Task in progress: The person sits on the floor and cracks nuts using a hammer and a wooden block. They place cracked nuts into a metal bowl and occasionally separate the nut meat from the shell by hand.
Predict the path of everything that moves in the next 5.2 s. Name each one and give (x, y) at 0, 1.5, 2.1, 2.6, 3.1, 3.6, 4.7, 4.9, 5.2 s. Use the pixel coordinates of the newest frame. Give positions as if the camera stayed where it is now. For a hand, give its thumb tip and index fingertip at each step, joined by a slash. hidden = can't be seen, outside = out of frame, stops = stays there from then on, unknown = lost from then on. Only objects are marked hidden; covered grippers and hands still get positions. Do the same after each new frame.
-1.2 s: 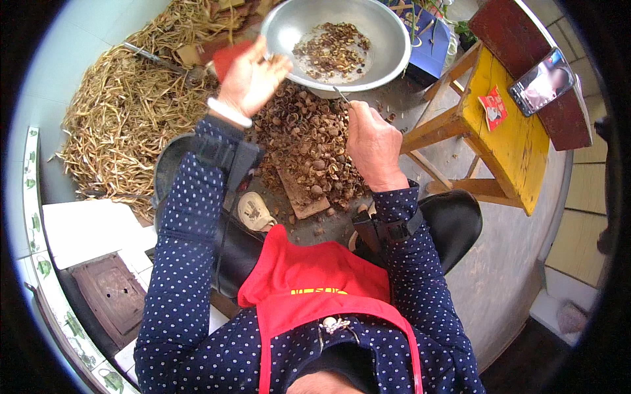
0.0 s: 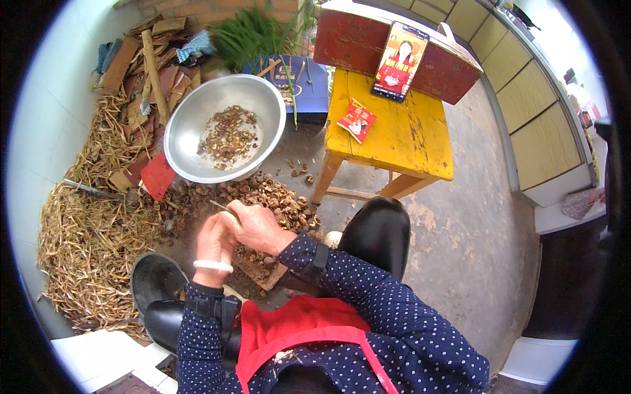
thin metal nut pick: (220, 206) (214, 218) (228, 212) (231, 202) (223, 204) (225, 203) (222, 206) (222, 224) (224, 226)
cracked brown walnut: hidden hidden hidden (233, 228) (228, 233) (228, 231) (226, 223) (215, 226) (215, 226)
left hand: (221, 216)/(226, 216) (226, 232)/(227, 232) (229, 232)/(227, 232) (217, 225)/(219, 225) (212, 223)/(228, 225) (222, 226)/(229, 226) (219, 227)/(223, 217) (211, 226)/(213, 215) (207, 225)/(212, 216)
right hand: (224, 215)/(234, 214) (224, 228)/(224, 229) (233, 215)/(232, 233) (236, 207)/(228, 223) (227, 215)/(225, 227) (230, 211)/(230, 225) (231, 216)/(230, 218) (235, 226)/(232, 222) (237, 229)/(234, 224)

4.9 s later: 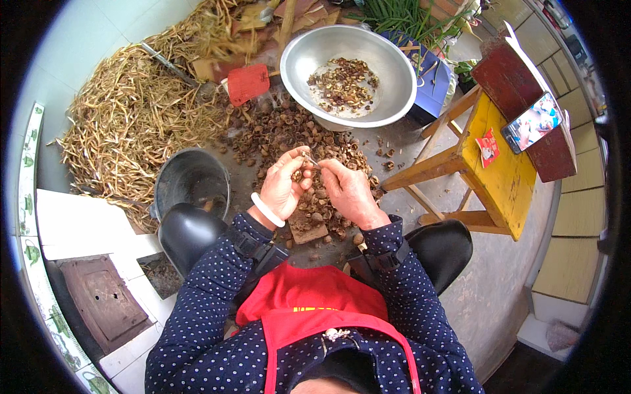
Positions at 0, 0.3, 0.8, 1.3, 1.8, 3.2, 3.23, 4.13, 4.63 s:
left hand: (300, 158)/(307, 149) (296, 154)/(306, 149) (297, 155)/(306, 152) (301, 156)/(310, 156) (299, 155)/(309, 157) (298, 155)/(311, 161) (298, 155)/(311, 161) stops
right hand: (326, 171)/(323, 166) (326, 175)/(324, 169) (328, 175)/(326, 169) (329, 184)/(327, 176) (326, 189)/(323, 178) (325, 180)/(322, 175) (325, 180)/(322, 175) (329, 183)/(328, 178) (324, 178)/(323, 172)

